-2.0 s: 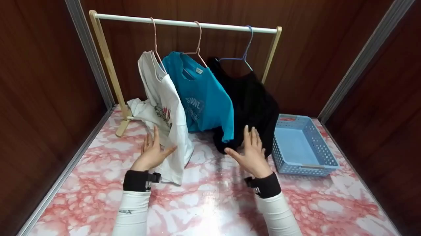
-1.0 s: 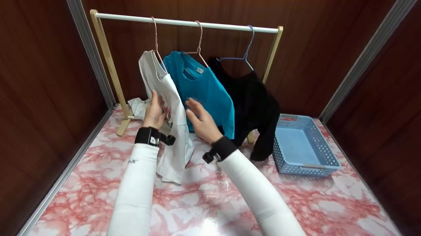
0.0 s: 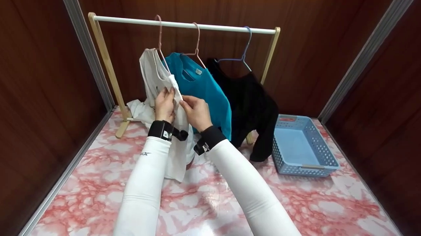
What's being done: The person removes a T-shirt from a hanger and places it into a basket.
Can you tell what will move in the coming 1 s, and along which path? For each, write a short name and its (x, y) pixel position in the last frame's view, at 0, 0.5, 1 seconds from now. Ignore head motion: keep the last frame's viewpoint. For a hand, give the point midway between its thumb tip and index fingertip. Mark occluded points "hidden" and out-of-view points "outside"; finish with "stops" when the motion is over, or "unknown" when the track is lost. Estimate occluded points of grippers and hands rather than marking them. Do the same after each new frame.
pink hanger: (160, 51) (161, 48) (181, 60)
left hand: (174, 85) (171, 90) (196, 112)
right hand: (183, 97) (198, 102) (242, 119)

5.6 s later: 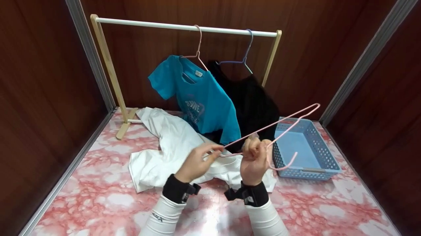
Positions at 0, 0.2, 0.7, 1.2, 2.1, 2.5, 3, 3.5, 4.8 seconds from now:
white printed T-shirt: (178, 151) (178, 151) (178, 151) (178, 151) (190, 150) (211, 138) (208, 154) (200, 163) (237, 152)
pink hanger: (270, 136) (267, 141) (254, 139) (214, 116) (142, 97) (141, 96) (122, 97) (124, 75) (121, 55)
left hand: (225, 149) (230, 161) (215, 155) (185, 142) (145, 130) (143, 130) (137, 129) (140, 108) (130, 68)
right hand: (266, 144) (260, 145) (244, 137) (231, 144) (232, 150) (248, 120) (229, 119) (205, 158) (255, 135)

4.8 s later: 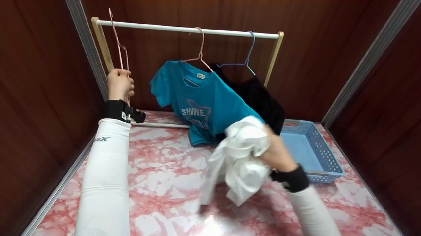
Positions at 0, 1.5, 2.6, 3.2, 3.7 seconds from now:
white printed T-shirt: (240, 157) (300, 127) (298, 144) (309, 149) (309, 149)
pink hanger: (122, 58) (116, 65) (120, 67) (122, 71) (125, 72)
left hand: (131, 70) (128, 80) (132, 85) (136, 89) (142, 105)
right hand: (257, 137) (318, 121) (305, 141) (309, 111) (274, 96)

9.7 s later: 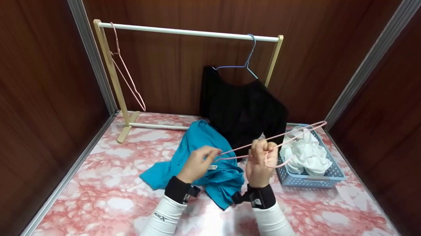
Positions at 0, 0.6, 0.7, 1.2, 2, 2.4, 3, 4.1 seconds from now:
turquoise T-shirt: (207, 167) (207, 167) (207, 167) (207, 167) (218, 157) (225, 163) (217, 170) (277, 131)
pink hanger: (270, 146) (247, 137) (244, 136) (215, 116) (173, 101) (175, 103) (171, 106) (163, 98)
left hand: (222, 151) (206, 158) (203, 157) (184, 146) (165, 138) (166, 138) (168, 139) (168, 125)
right hand: (266, 144) (240, 142) (238, 142) (227, 150) (247, 137) (246, 141) (224, 168) (290, 133)

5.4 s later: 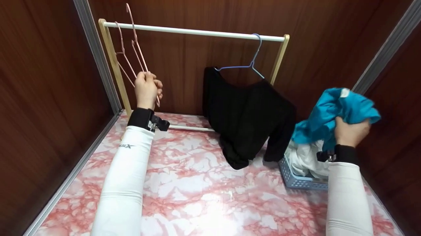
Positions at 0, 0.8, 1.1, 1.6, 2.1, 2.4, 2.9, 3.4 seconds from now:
turquoise T-shirt: (335, 117) (306, 133) (306, 134) (306, 134) (306, 134) (307, 133) (307, 131) (323, 138)
pink hanger: (140, 58) (140, 62) (136, 64) (129, 64) (131, 69) (131, 71) (137, 74) (137, 74)
left hand: (155, 73) (155, 77) (151, 80) (142, 84) (148, 93) (158, 102) (164, 110) unknown
right hand: (351, 112) (316, 132) (316, 136) (315, 137) (314, 138) (316, 137) (319, 129) unknown

